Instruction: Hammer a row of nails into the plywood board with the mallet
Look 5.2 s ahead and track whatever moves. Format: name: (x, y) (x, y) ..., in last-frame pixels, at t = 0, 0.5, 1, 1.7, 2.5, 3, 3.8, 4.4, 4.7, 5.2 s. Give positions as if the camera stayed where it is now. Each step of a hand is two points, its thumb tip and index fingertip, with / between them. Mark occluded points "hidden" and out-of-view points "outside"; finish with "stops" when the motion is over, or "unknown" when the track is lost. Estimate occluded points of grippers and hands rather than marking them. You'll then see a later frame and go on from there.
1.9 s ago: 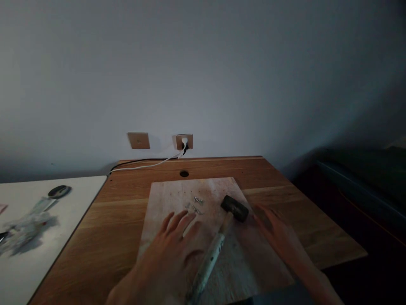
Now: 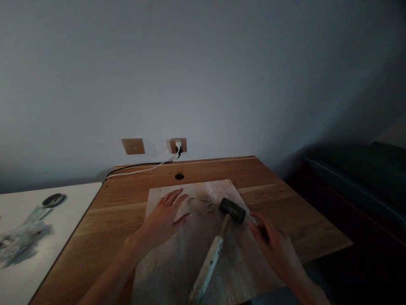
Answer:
mallet with black head and pale handle: (219, 240) (227, 233) (265, 219) (260, 222) (247, 201) (242, 203) (242, 205) (245, 202) (245, 203) (241, 201)
small metal nail: hidden hidden (201, 204) (222, 188) (221, 185) (220, 185) (221, 187) (222, 190) hidden hidden
left hand: (186, 214)/(186, 198) (206, 217)/(215, 204) (193, 212)/(196, 213) (217, 190)/(223, 190) (219, 192)/(224, 185) (217, 192)/(223, 184) (210, 196)/(214, 194) (210, 191)/(216, 191) stops
right hand: (251, 223)/(246, 216) (218, 236)/(218, 241) (261, 227)/(257, 209) (257, 223)/(251, 219) (244, 204)/(240, 202) (239, 206)/(236, 201) (240, 209)/(236, 202) (244, 206)/(239, 203) (243, 206)/(239, 204) (240, 205)/(236, 204)

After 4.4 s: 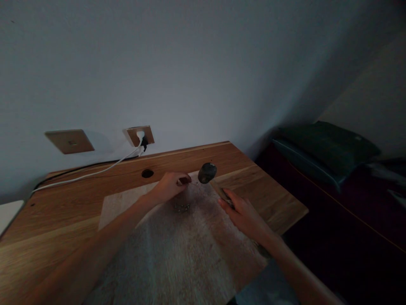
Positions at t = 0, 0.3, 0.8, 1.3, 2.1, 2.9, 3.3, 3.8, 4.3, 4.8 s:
mallet with black head and pale handle: (221, 193) (221, 194) (217, 192) (213, 194) (210, 197) (208, 199) (208, 196) (199, 199) (203, 197) (202, 197)
left hand: (183, 186)/(190, 186) (181, 188)/(189, 186) (184, 186)/(189, 185) (184, 188)/(191, 177) (169, 204)/(177, 204) (174, 189)/(179, 188) (175, 191)/(180, 190) (167, 194)/(171, 186) (165, 194)/(174, 192) (167, 193)/(172, 194)
right hand: (219, 199)/(215, 196) (218, 199)/(215, 196) (215, 199)/(212, 197) (211, 200)/(207, 196) (209, 203)/(205, 198) (207, 205)/(204, 200) (206, 202)/(204, 200) (199, 207)/(196, 202) (201, 203)/(199, 201) (200, 203)/(198, 202)

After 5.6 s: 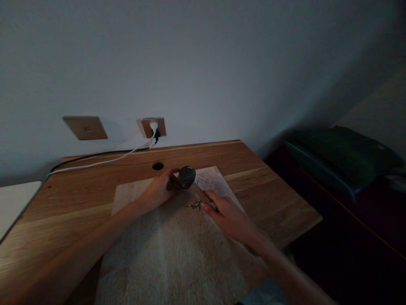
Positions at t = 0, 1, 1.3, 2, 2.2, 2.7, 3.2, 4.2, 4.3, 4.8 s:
mallet with black head and pale handle: (203, 196) (213, 192) (211, 192) (205, 194) (203, 194) (194, 199) (211, 195) (201, 198) (198, 198) (197, 198)
left hand: (177, 189)/(182, 173) (168, 189)/(174, 190) (167, 188)/(170, 188) (164, 189)/(170, 192) (168, 189)/(173, 189) (166, 190)/(172, 176) (177, 203)/(179, 195) (159, 191)/(165, 191) (157, 192)/(164, 191) (155, 192)/(162, 192)
right hand: (201, 204)/(198, 200) (211, 200)/(208, 198) (208, 200)/(206, 198) (203, 202)/(200, 200) (201, 202)/(199, 201) (193, 207)/(189, 201) (209, 202)/(206, 200) (200, 208)/(198, 209) (198, 208)/(196, 209) (196, 208)/(194, 207)

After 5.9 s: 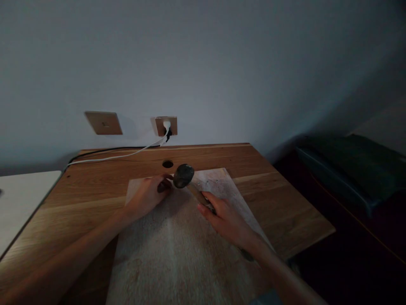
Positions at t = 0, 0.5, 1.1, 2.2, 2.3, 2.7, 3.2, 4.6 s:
mallet with black head and pale handle: (199, 197) (197, 198) (195, 199) (229, 194) (227, 194) (212, 195) (192, 195) (226, 192)
small metal nail: hidden hidden hidden (189, 186) (174, 186) (166, 184) (164, 184) (164, 189)
left hand: (169, 189)/(174, 183) (168, 189)/(174, 181) (168, 189)/(173, 183) (186, 199)/(194, 197) (170, 189)/(177, 189) (163, 188)/(168, 187) (161, 190)/(166, 186) (214, 213)/(216, 210)
right hand: (198, 205)/(195, 203) (197, 208)/(193, 204) (196, 208)/(191, 205) (228, 201)/(225, 203) (226, 201)/(222, 204) (211, 204)/(209, 208) (189, 202)/(187, 204) (223, 200)/(219, 201)

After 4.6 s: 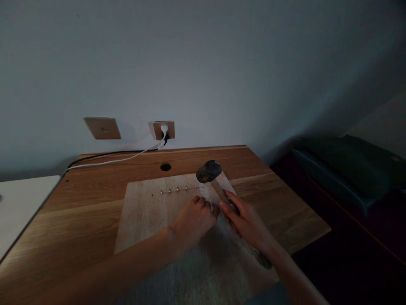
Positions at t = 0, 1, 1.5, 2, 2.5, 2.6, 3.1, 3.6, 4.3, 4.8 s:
mallet with black head and pale handle: (222, 194) (200, 196) (182, 200) (177, 203) (206, 210) (221, 214) (221, 237) (199, 242) stops
plywood board: (189, 235) (189, 235) (189, 235) (189, 235) (189, 235) (189, 235) (189, 235) (191, 233) (259, 215) (231, 223)
small metal nail: (212, 208) (155, 189) (151, 188) (148, 190) (150, 192) (151, 192) (153, 193) (153, 193) hidden hidden
left hand: (211, 215)/(213, 212) (146, 195)/(159, 190) (150, 196)/(156, 186) (147, 197)/(153, 184) (150, 196)/(154, 186) (150, 197)/(154, 185) (139, 208)/(147, 180) (124, 220)/(141, 176) (214, 185)/(213, 174) (191, 178)/(188, 171)
right hand: (219, 202)/(215, 203) (197, 205)/(194, 206) (179, 209)/(176, 209) (174, 212)/(171, 209) (204, 214)/(203, 199) (217, 219)/(211, 210) (215, 270)/(208, 236) (239, 272)/(235, 244) (327, 225)/(325, 218) (312, 235)/(309, 222)

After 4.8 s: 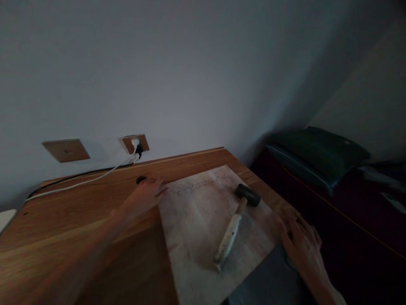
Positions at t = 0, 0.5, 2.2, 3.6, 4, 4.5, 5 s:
plywood board: (214, 226) (155, 253) stops
left hand: (167, 188)/(165, 182) (111, 221)/(125, 216) unknown
right hand: (281, 224)/(280, 212) (197, 193)/(195, 195) (151, 201)/(145, 202) (132, 207)/(130, 209) (164, 203)/(156, 202) (206, 230)/(200, 219) (201, 244)/(190, 229)

